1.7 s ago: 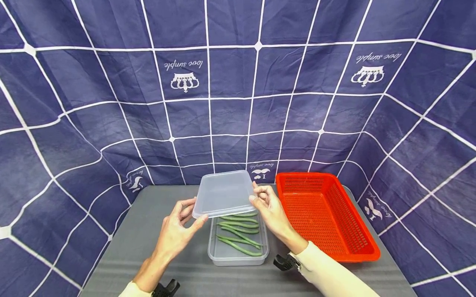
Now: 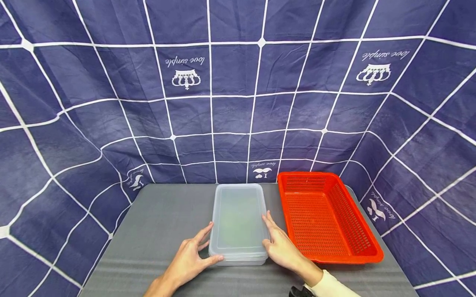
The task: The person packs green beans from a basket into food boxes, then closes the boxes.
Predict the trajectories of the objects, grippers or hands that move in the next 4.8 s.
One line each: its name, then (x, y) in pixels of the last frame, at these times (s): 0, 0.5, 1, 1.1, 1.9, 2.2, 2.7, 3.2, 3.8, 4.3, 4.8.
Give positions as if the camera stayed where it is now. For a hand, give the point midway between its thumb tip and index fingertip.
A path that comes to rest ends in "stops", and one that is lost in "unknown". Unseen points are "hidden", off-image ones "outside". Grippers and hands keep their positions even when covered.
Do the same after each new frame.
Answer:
left hand: (215, 243) (215, 246) (215, 241) (215, 236) (225, 201) (225, 200) (225, 201) (224, 203) (224, 219) (224, 225) (223, 225)
right hand: (262, 231) (261, 235) (260, 234) (259, 231) (250, 193) (249, 192) (247, 194) (250, 194) (251, 212) (251, 221) (251, 223)

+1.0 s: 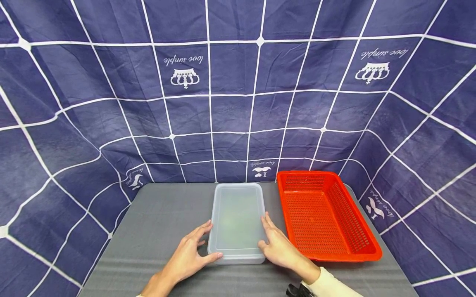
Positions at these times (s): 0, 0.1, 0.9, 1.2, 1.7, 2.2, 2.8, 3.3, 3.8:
left hand: (214, 240) (215, 235) (224, 200) (224, 199) (224, 200) (223, 202) (223, 218) (223, 224) (223, 224)
right hand: (259, 233) (259, 230) (249, 192) (248, 192) (246, 193) (249, 193) (251, 211) (250, 220) (250, 222)

